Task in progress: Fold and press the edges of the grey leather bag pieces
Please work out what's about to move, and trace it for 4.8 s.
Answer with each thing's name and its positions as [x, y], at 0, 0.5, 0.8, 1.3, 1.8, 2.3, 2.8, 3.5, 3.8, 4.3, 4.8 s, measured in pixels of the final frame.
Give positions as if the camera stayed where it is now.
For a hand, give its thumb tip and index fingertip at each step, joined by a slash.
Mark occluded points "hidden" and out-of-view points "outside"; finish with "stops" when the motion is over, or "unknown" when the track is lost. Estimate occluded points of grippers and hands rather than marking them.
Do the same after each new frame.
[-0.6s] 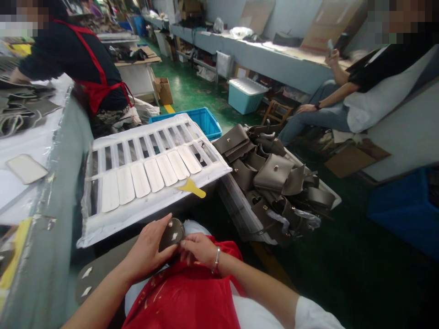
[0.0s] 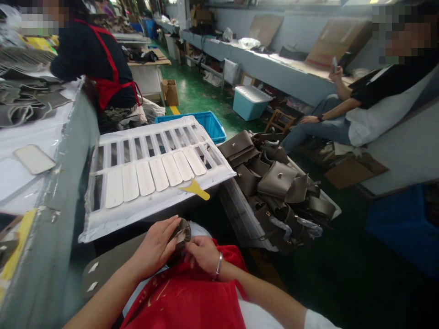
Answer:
left hand: [175, 238]/[181, 221] [176, 236]/[181, 219] [175, 237]/[180, 220] [176, 237]/[181, 220] [178, 240]/[181, 221] [177, 242]/[180, 222] [175, 246]/[179, 221] [171, 242]/[179, 221] [172, 242]/[179, 220] [177, 246]/[180, 221] [179, 248]/[179, 220]

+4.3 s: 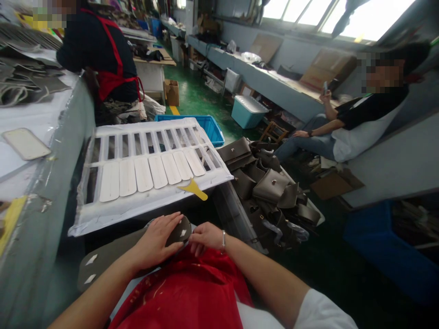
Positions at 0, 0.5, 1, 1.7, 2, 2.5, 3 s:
grey oblong leather bag panel: [134, 251] [137, 251] [137, 245] [138, 247] [137, 244] [136, 243] [140, 242]
left hand: [180, 240]/[183, 216] [180, 242]/[181, 215] [176, 239]/[180, 216] [183, 235]/[182, 214] [181, 235]/[182, 213] [180, 234]/[182, 213] [173, 241]/[167, 212]
right hand: [186, 238]/[190, 244] [191, 237]/[191, 243] [188, 230]/[190, 238] [188, 229]/[192, 239] [188, 230]/[194, 236] [188, 219]/[186, 213] [182, 216]/[180, 213]

